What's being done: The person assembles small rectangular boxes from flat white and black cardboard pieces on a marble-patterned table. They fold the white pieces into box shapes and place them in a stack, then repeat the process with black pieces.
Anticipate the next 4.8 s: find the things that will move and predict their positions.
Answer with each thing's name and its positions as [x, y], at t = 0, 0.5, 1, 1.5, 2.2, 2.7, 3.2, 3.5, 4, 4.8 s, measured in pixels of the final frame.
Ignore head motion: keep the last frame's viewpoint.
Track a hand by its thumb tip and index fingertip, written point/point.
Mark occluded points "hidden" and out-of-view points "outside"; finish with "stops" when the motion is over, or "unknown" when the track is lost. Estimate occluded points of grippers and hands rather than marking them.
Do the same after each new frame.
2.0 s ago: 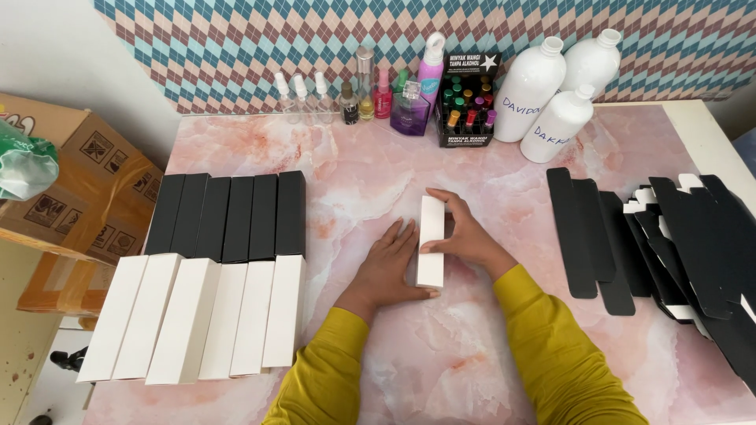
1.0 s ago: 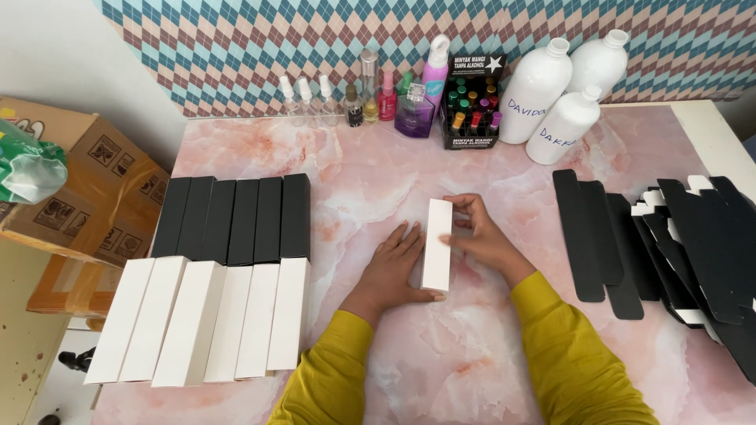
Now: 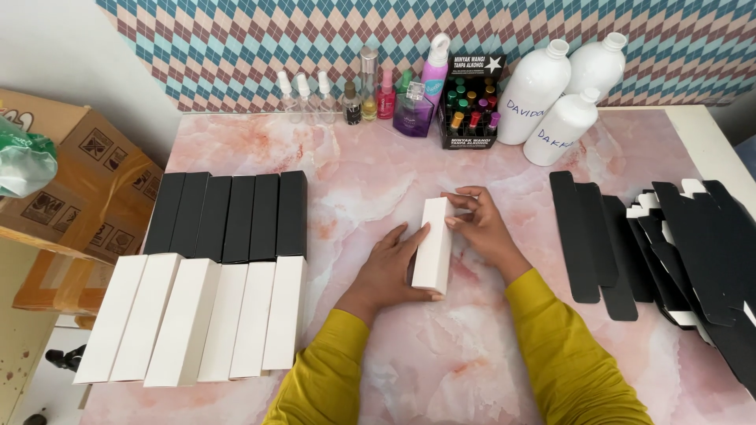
left hand: [440, 302]/[426, 225] [440, 303]/[423, 234] [440, 302]/[423, 235] [438, 299]/[431, 227] [442, 297]/[421, 232] [441, 300]/[420, 234] [440, 300]/[423, 222] [440, 306]/[429, 244] [435, 295]/[431, 236] [421, 290]/[431, 262]
right hand: [448, 221]/[459, 191] [423, 258]/[435, 199] [434, 270]/[439, 203] [452, 207]/[457, 192] [429, 214]/[436, 193] [433, 215]/[444, 189] [440, 236]/[454, 194] [440, 220]/[452, 196] [441, 213]/[443, 204] [454, 213]/[458, 199]

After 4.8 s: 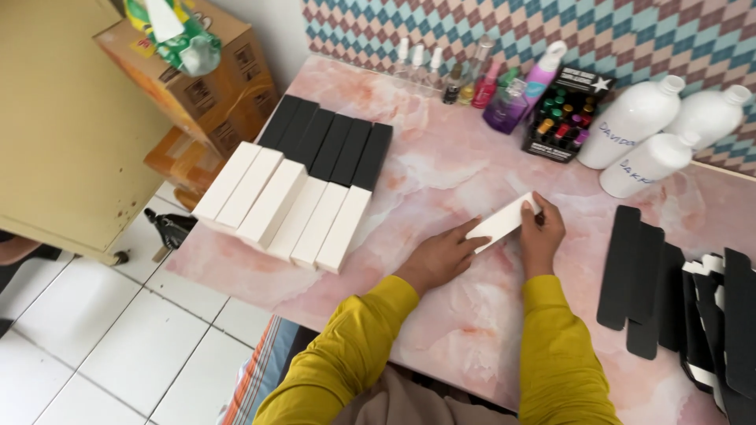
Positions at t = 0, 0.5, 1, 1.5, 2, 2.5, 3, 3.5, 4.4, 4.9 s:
white assembled cardboard box: [503, 222] [478, 240] [335, 220] [295, 206] stops
left hand: [471, 259]/[489, 238] [447, 275]/[458, 267] [317, 260]/[318, 247] [285, 248]/[282, 232] [283, 244]/[280, 232] [282, 246]/[281, 238] [310, 241]/[308, 245] [456, 303]/[469, 260] [460, 313]/[471, 273] [500, 320]/[522, 273]
right hand: [525, 204]/[534, 192] [510, 226]/[519, 216] [363, 187]/[368, 172] [312, 178]/[317, 164] [306, 180]/[307, 169] [305, 183]/[307, 171] [328, 200]/[334, 169] [462, 277]/[473, 260] [470, 292]/[476, 273] [513, 297]/[526, 270]

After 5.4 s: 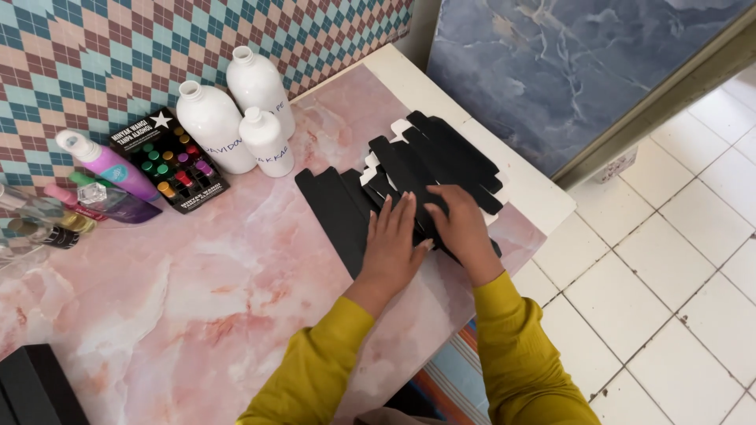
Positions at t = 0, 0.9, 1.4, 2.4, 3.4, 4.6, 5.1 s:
flat white cardboard box blank: hidden [410, 159] [421, 169] [287, 286] [230, 367] [242, 355] [245, 348]
left hand: [430, 246]/[413, 196] [446, 237]/[412, 198] [443, 238]/[419, 195] [312, 304]/[262, 274] [221, 370]/[176, 353] [239, 364]/[218, 339] [279, 375]/[217, 338]
right hand: [427, 205]/[428, 187] [440, 191]/[441, 183] [439, 186]/[438, 176] [310, 313]/[308, 292] [255, 375]/[259, 334] [222, 321]/[234, 285] [261, 343]/[261, 305]

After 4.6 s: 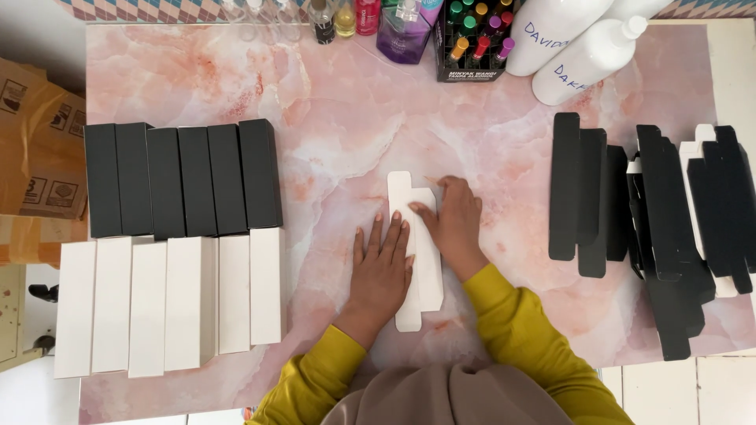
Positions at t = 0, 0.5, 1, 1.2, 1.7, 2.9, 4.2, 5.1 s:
flat white cardboard box blank: [415, 250] [418, 245] [418, 244] [418, 244] [421, 247] [419, 248] [429, 247] [436, 255]
left hand: [411, 257]/[406, 223] [443, 293]/[406, 221] [443, 303]/[411, 221] [443, 301]/[413, 222] [445, 304]/[414, 224] [420, 310]/[419, 288] [423, 301]/[418, 284] [449, 306]/[422, 250]
right hand: [411, 207]/[442, 184] [426, 248]/[452, 218] [434, 238]/[469, 218] [432, 205]/[463, 186] [437, 228]/[464, 206] [409, 203]/[434, 185] [419, 245]/[441, 212] [435, 207]/[476, 167]

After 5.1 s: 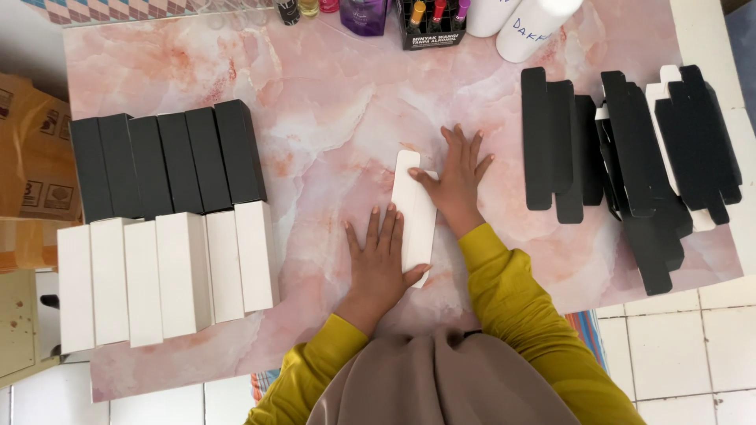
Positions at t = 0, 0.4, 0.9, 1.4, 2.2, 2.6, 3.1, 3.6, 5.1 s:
flat white cardboard box blank: [413, 218] [414, 218] [411, 216] [406, 217] [408, 230] [409, 230] [405, 228] [406, 230] [410, 243]
left hand: [429, 265]/[398, 214] [430, 271]/[399, 214] [433, 268]/[397, 213] [424, 266]/[403, 218] [415, 267]/[394, 221] [414, 267]/[399, 219] [426, 282]/[395, 218] [424, 283]/[395, 219] [413, 249]/[406, 214]
right hand: [409, 172]/[444, 129] [418, 260]/[439, 213] [434, 166]/[448, 145] [416, 256]/[408, 226] [396, 197]/[420, 173] [403, 203]/[425, 173] [422, 242]/[444, 221] [412, 174]/[437, 158] [409, 219]/[411, 172]

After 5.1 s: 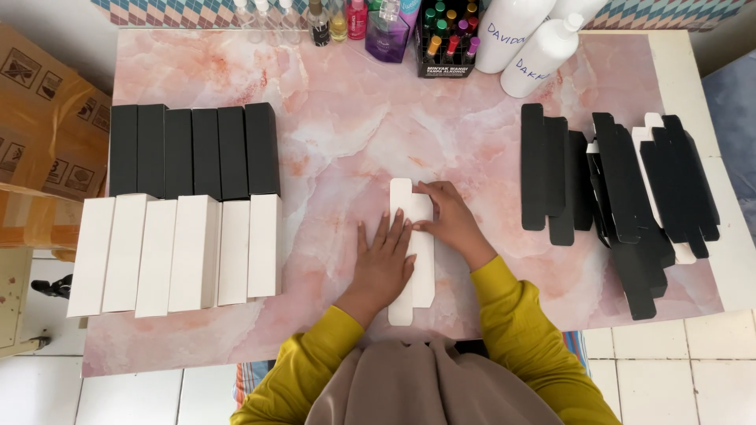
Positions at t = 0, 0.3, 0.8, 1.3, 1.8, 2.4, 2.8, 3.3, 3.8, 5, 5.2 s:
flat white cardboard box blank: [412, 251] [416, 244] [416, 245] [416, 245] [417, 243] [416, 241] [417, 243] [420, 251] [407, 252] [445, 177] [416, 191]
left hand: [414, 256]/[410, 223] [423, 246]/[411, 214] [424, 248]/[410, 204] [425, 244]/[410, 203] [425, 245]/[408, 205] [425, 245]/[403, 199] [426, 242]/[404, 198] [413, 230]/[398, 193] [403, 223]/[405, 221] [353, 209]/[367, 192] [395, 217]/[365, 178]
right hand: [412, 229]/[417, 186] [417, 218]/[416, 189] [427, 226]/[418, 206] [415, 197]/[417, 183] [402, 200]/[404, 190] [406, 217]/[404, 208] [436, 213]/[429, 202] [410, 215]/[410, 191] [418, 215]/[428, 194] [495, 185]/[504, 174] [448, 228]/[468, 206]

